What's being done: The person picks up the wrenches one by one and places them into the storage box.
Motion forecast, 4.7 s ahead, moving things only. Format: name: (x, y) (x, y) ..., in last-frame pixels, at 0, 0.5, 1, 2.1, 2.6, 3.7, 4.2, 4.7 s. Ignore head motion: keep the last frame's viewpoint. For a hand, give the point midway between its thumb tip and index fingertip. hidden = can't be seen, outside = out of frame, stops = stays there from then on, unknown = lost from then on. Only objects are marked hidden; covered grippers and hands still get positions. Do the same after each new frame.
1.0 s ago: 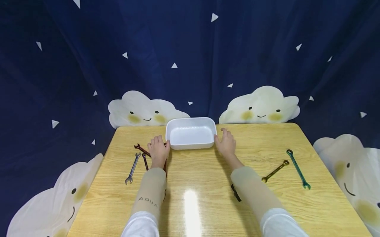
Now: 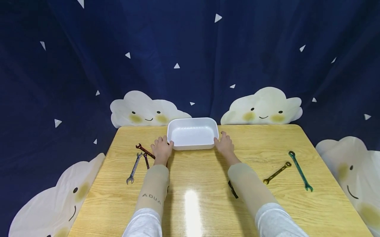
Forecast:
white plastic storage box: (193, 134) (193, 133) (196, 136) (199, 140) (200, 143) (203, 147) (205, 149) (206, 153)
left hand: (170, 139) (171, 140) (173, 141) (175, 144) (176, 146) (179, 150) (180, 154) (181, 157)
right hand: (220, 134) (219, 136) (222, 137) (225, 141) (227, 143) (231, 150) (232, 152) (235, 155)

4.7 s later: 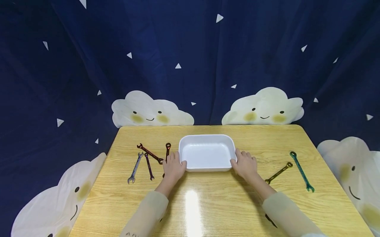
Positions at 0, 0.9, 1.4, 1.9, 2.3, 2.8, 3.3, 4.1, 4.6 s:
white plastic storage box: (207, 153) (210, 157) (211, 160) (212, 162) (213, 163) stops
left hand: (182, 157) (184, 163) (185, 166) (185, 167) (186, 169) (186, 172) (186, 172) (185, 165) (185, 166)
right hand: (236, 155) (238, 160) (241, 164) (241, 165) (242, 168) stops

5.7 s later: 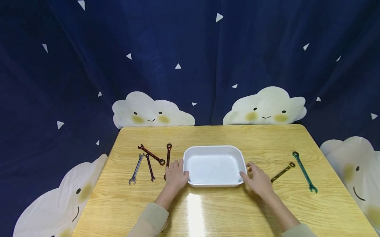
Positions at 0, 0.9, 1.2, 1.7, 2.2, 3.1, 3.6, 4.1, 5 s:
right hand: (244, 169) (259, 170) (262, 174) (270, 177) (274, 179) stops

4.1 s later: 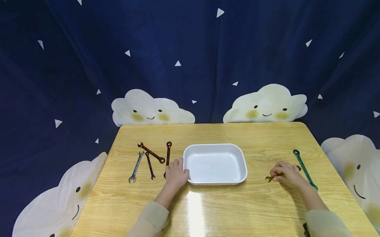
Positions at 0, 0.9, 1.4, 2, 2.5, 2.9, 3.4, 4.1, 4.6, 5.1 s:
gold combination wrench: (283, 173) (285, 175) (287, 178) (283, 177) (281, 173) (279, 169) (274, 162) (263, 156) (250, 154) (239, 155)
right hand: (273, 177) (273, 177) (273, 177) (269, 171) (266, 168) (264, 164) (260, 158) (249, 154) (236, 153) (226, 154)

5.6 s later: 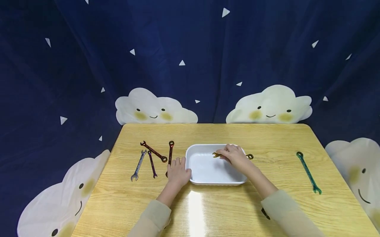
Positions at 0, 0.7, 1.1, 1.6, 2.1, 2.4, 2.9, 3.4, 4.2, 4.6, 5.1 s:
gold combination wrench: (233, 156) (227, 158) (223, 161) (220, 163) (217, 165) (217, 167) stops
right hand: (220, 156) (214, 160) (211, 163) (208, 166) (205, 168) (205, 169) stops

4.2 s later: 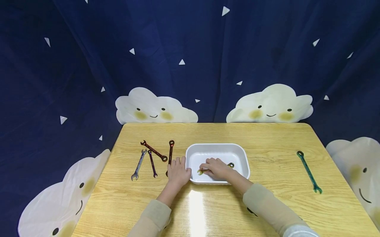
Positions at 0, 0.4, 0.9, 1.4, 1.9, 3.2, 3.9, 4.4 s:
right hand: (204, 172) (204, 172) (205, 171) (208, 167) (217, 163) (249, 154) (272, 153) (285, 153)

